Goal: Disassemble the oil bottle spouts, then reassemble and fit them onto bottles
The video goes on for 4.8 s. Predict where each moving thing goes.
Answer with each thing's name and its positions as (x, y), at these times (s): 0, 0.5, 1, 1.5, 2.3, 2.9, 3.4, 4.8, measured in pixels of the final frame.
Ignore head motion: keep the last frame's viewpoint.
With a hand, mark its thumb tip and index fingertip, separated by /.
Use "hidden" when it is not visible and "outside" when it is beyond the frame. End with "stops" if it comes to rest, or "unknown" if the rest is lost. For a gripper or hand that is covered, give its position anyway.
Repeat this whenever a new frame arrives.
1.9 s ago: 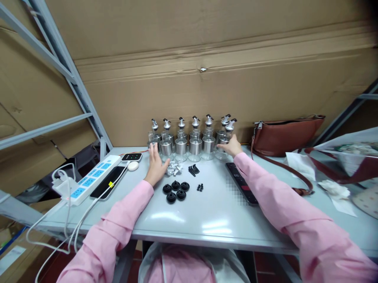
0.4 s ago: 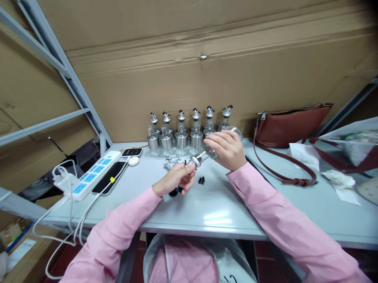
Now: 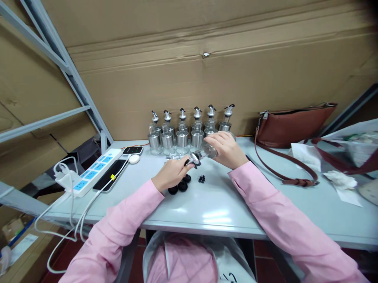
glass oil bottle with steel sleeve: (214, 146) (206, 157) (218, 140) (228, 138) stops
silver pour spout: (194, 159) (186, 155) (179, 153) (183, 160) (184, 159) (179, 162) stops
black spout lever: (187, 162) (182, 158) (174, 157) (178, 161) (181, 161) (182, 160) (186, 161) (206, 158)
round black spout stopper: (197, 163) (192, 155) (185, 149) hidden hidden hidden hidden hidden
left hand: (193, 165)/(189, 169) (186, 159)/(181, 161) (180, 156)/(176, 159) (185, 160)/(178, 165) (187, 162)/(181, 160) (182, 164)/(182, 161) (186, 165)/(180, 169) (185, 164)/(185, 163)
right hand: (208, 149)/(202, 142) (200, 167)/(201, 154) (210, 140)/(218, 130) (221, 137)/(231, 128) (231, 139)/(235, 131) (185, 167)/(182, 160) (185, 170)/(183, 158) (209, 158)/(209, 160)

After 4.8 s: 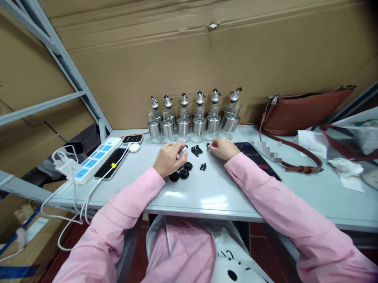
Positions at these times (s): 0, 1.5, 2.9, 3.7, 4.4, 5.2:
black spout lever: (208, 146) (201, 150) stops
small black spout cap: (187, 146) (192, 151) (203, 156) (201, 161) (200, 166) (203, 167)
right hand: (211, 146)/(211, 148) (194, 146)/(201, 157) (207, 161)/(203, 159) (200, 160)/(203, 162) (197, 167)/(198, 166) (199, 153)/(190, 153)

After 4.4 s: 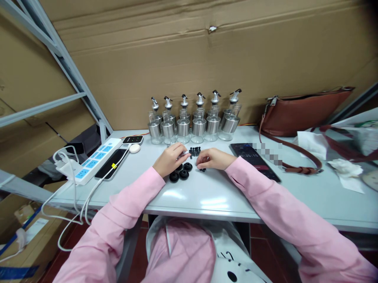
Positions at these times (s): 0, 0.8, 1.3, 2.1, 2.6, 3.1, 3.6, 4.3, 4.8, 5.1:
silver pour spout: (185, 153) (186, 153) (185, 153) (185, 153) (188, 152) (188, 149) (187, 152) (178, 148) (166, 146) (169, 147)
round black spout stopper: hidden hidden hidden hidden (193, 152) (194, 149) (191, 154) (186, 150) (193, 155) (193, 173)
left hand: (190, 155)/(187, 155) (190, 156)/(187, 156) (190, 156)/(187, 156) (190, 156)/(187, 156) (189, 152)/(189, 152) (187, 150)/(188, 149) (185, 148)/(181, 155) (172, 135)/(164, 148) (165, 142)/(165, 145) (170, 146)/(169, 141)
right hand: (197, 168)/(198, 167) (198, 154)/(190, 154) (198, 156)/(188, 157) (208, 153)/(195, 153) (192, 152)/(188, 149) (192, 148)/(197, 149) (189, 154)/(197, 155) (192, 154)/(192, 159) (195, 160)/(194, 158) (194, 176)/(190, 174)

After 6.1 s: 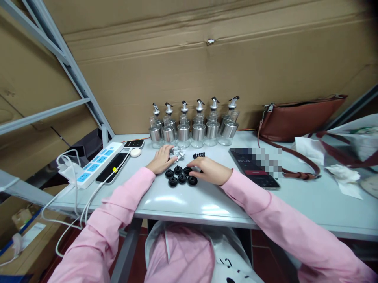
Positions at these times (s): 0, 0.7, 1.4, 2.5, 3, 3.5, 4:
glass oil bottle with steel sleeve: (225, 123) (229, 119) (232, 116) (211, 147) (214, 144) (254, 117) (229, 130)
silver pour spout: (233, 103) (233, 103) (238, 101) (192, 155) (187, 154) (174, 146) (175, 147)
left hand: (177, 157)/(175, 147) (176, 155)/(174, 146) (173, 150)/(175, 145) (191, 156)/(183, 165) (188, 151)/(179, 163) (173, 144)/(170, 157) (175, 145)/(172, 158)
right hand: (190, 173)/(186, 168) (219, 119)/(219, 112) (231, 112)/(234, 110) (196, 154)/(191, 147) (199, 152)/(194, 146) (260, 102)/(262, 104) (227, 116)/(232, 118)

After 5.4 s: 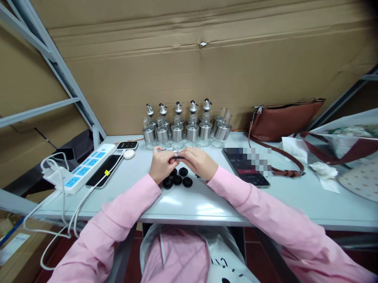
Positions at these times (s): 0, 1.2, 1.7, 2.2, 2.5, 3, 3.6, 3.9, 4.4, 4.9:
silver pour spout: (175, 157) (176, 157) (177, 156) (179, 158) (179, 160) (178, 160) (180, 165) (179, 166) stops
left hand: (177, 158)/(171, 165) (176, 159)/(174, 165) (175, 160)/(178, 162) (177, 160)/(178, 163) (181, 161)/(176, 166) (182, 161)/(181, 162) (183, 166)/(178, 167) (185, 169)/(183, 163) (191, 176)/(185, 169) (190, 171)/(182, 168)
right hand: (180, 160)/(177, 158) (180, 159)/(178, 158) (182, 158)/(178, 157) (180, 160)/(182, 158) (179, 163)/(185, 163) (179, 160)/(185, 162) (183, 164)/(180, 163) (183, 164)/(185, 166) (181, 169)/(189, 170) (180, 167)/(189, 174)

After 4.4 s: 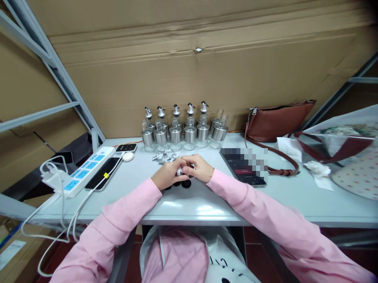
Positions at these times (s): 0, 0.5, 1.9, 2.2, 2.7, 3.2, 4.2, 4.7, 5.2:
silver pour spout: (180, 171) (179, 169) (183, 171) (183, 170) (182, 167) (175, 162) (180, 161) (180, 165) (177, 165)
left hand: (189, 177)/(183, 170) (188, 172)/(180, 169) (187, 174)/(181, 168) (186, 172)/(180, 167) (184, 170)/(179, 161) (182, 165)/(176, 153) (186, 160)/(182, 165) (183, 165)/(179, 169) (180, 165)/(175, 169)
right hand: (179, 169)/(187, 171) (178, 168)/(188, 175) (177, 175)/(191, 174) (177, 175)/(191, 175) (178, 176)/(185, 170) (181, 161)/(183, 161) (182, 162)/(187, 154) (178, 165)/(189, 164) (178, 164)/(185, 166)

